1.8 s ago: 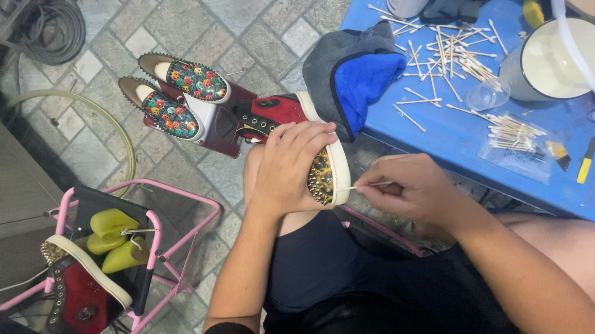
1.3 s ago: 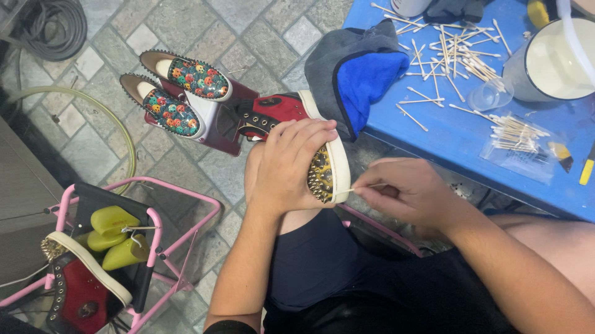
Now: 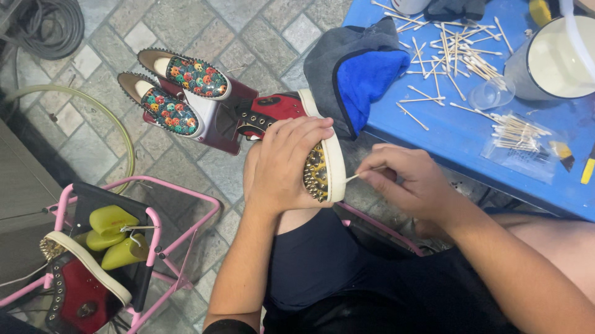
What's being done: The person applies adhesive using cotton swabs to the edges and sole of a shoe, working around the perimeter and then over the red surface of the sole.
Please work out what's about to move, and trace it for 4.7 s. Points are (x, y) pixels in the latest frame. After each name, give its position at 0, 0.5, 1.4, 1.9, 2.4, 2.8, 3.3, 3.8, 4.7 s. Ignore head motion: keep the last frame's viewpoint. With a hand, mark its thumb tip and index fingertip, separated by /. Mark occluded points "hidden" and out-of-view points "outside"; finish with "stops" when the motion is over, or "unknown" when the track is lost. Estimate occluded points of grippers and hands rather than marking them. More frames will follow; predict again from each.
red high-top sneaker with gold spikes: (296, 146) (295, 146) (317, 176) (409, 203) (425, 217) (409, 212) (402, 210) (400, 216) (375, 190)
wooden cotton swab: (365, 173) (361, 170) (464, 132) (535, 95) (522, 96) (548, 90) (526, 88) (521, 99) (524, 126)
left hand: (342, 194)/(327, 131) (341, 194)/(329, 132) (351, 223)/(343, 151) (432, 252)/(425, 169) (446, 258)/(443, 189) (433, 241)/(427, 176) (413, 255)/(421, 178) (408, 260)/(421, 186) (388, 233)/(394, 158)
right hand: (366, 178)/(361, 174) (362, 174)/(360, 168) (470, 140)/(470, 131) (534, 102)/(539, 99) (514, 97)/(518, 93) (554, 97)/(558, 95) (523, 98)/(528, 96) (521, 104)/(527, 104) (528, 136)/(539, 128)

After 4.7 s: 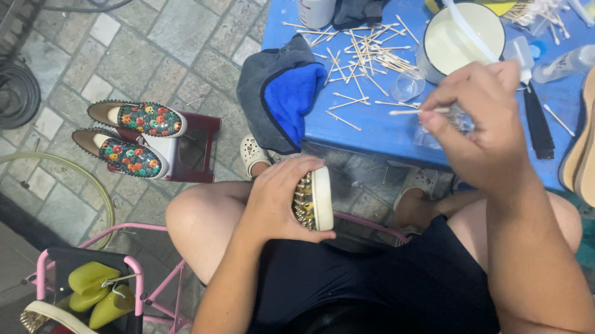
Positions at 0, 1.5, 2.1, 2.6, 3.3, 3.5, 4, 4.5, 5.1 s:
red high-top sneaker with gold spikes: (310, 197) (280, 193) (282, 194) (285, 195) stops
wooden cotton swab: (416, 111) (321, 191) (324, 192) (323, 199) (327, 205) (327, 198) (373, 140) (408, 91) (360, 163)
left hand: (332, 233)/(319, 164) (306, 225)/(299, 162) (309, 223)/(300, 163) (308, 233)/(303, 166) (310, 230)/(303, 165) (308, 233)/(303, 166) (310, 230)/(304, 165) stops
right hand: (422, 119)/(429, 111) (323, 201)/(319, 188) (324, 204)/(321, 194) (325, 206)/(321, 198) (328, 204)/(325, 198) (328, 203)/(325, 194) (377, 145)/(379, 142) (415, 93)/(420, 90) (370, 169)/(366, 158)

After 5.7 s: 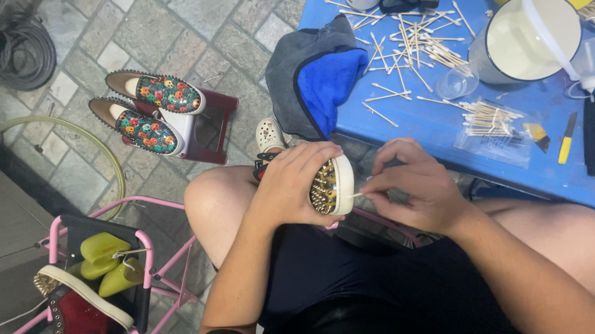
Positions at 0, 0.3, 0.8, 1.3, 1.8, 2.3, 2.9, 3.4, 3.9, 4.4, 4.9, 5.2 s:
red high-top sneaker with gold spikes: (315, 181) (314, 181) (314, 182) (313, 181) (313, 181) (315, 181) (315, 182) (316, 181) (315, 180) (315, 180) (324, 184) (335, 184)
wooden cotton swab: (365, 193) (366, 187) (366, 187) (366, 192) (367, 193) (364, 193) (364, 182) (367, 181) (373, 179) (476, 77) (466, 81) (451, 112)
left hand: (341, 218)/(339, 151) (340, 216)/(337, 151) (340, 217)/(336, 151) (340, 219)/(337, 151) (339, 218)/(336, 151) (340, 216)/(337, 151) (340, 216)/(337, 151) (341, 217)/(338, 151) (340, 215)/(338, 152) (341, 217)/(337, 150) (349, 220)/(335, 146) (359, 223)/(343, 144)
right hand: (370, 194)/(368, 183) (370, 191)/(368, 180) (367, 192)/(365, 181) (366, 195)/(364, 184) (367, 194)/(367, 186) (367, 192)/(364, 185) (366, 191)/(362, 183) (367, 190)/(365, 182) (367, 187)/(367, 180) (490, 99)/(488, 93) (486, 90)/(482, 80) (457, 121)/(458, 110)

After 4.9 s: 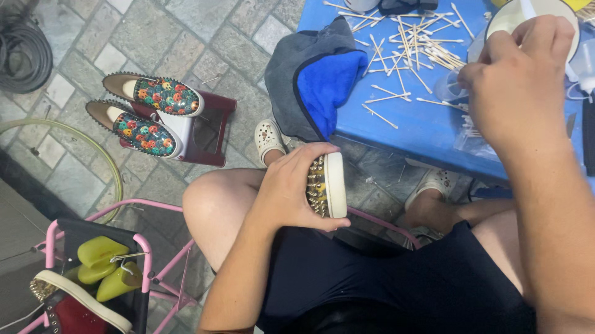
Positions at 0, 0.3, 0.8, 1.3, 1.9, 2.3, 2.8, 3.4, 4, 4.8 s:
red high-top sneaker with gold spikes: (322, 186) (333, 185) (336, 186) (335, 189) (335, 189) (331, 199) (256, 193) (208, 197) (236, 186) (238, 210)
wooden cotton swab: (459, 83) (445, 113) (373, 166) (373, 171) (379, 169) (382, 150) (385, 96) stops
left hand: (347, 221)/(333, 147) (357, 224)/(340, 145) (360, 216)/(345, 145) (359, 215)/(346, 146) (358, 214)/(345, 146) (350, 235)/(344, 164) (298, 220)/(287, 213) (241, 218)/(209, 211) (278, 220)/(258, 203) (284, 244)/(244, 211)
right hand: (479, 91)/(475, 82) (451, 122)/(452, 111) (375, 173)/(377, 163) (371, 174)/(371, 167) (366, 176)/(365, 167) (381, 156)/(380, 150) (401, 108)/(409, 110) (465, 104)/(469, 91) (468, 126)/(473, 117) (481, 114)/(483, 111)

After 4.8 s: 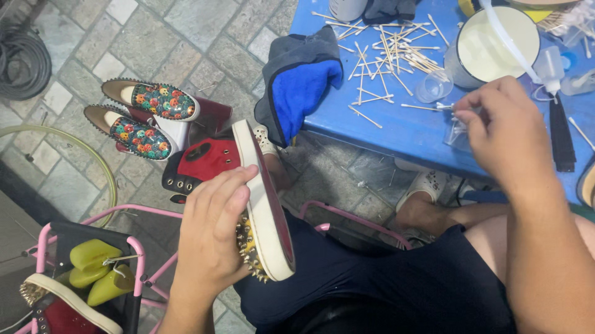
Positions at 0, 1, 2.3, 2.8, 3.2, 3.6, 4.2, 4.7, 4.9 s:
red high-top sneaker with gold spikes: (236, 193) (334, 206) (334, 194) (333, 194) (333, 193) (334, 191) (335, 192) (342, 191) (341, 192)
wooden cotton swab: (456, 108) (439, 89) (366, 187) (365, 177) (369, 177) (372, 168) (370, 162) (452, 89) (443, 89)
left hand: (279, 230)/(242, 189) (349, 247)/(345, 156) (349, 227)/(344, 162) (350, 223)/(342, 155) (352, 221)/(343, 154) (352, 217)/(341, 152) (353, 219)/(343, 153) (358, 225)/(351, 141) (357, 226)/(354, 152)
right hand: (462, 113)/(464, 110) (439, 88)/(445, 85) (370, 190)/(370, 179) (371, 183)/(367, 173) (368, 181)/(367, 176) (368, 174)/(366, 165) (368, 167)/(367, 158) (455, 91)/(463, 92) (445, 91)/(456, 92)

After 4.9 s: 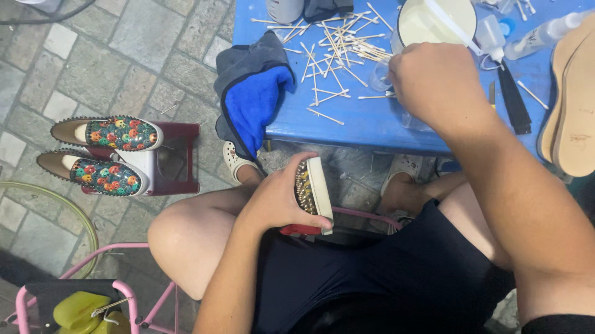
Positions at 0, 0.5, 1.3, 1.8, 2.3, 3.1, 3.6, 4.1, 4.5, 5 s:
wooden cotton swab: (390, 73) (338, 173) (331, 169) (328, 171) (335, 167) (397, 86) (389, 73) (360, 135) (340, 167) (340, 169)
left hand: (329, 228)/(315, 152) (325, 228)/(306, 160) stops
right hand: (391, 75)/(403, 74) (347, 175)/(340, 169) (336, 176)/(330, 169) (330, 176)/(326, 168) (339, 173)/(334, 168) (404, 90)/(407, 85) (394, 73)/(399, 73) (366, 136)/(361, 132) (341, 166)/(335, 160) (341, 171)/(335, 166)

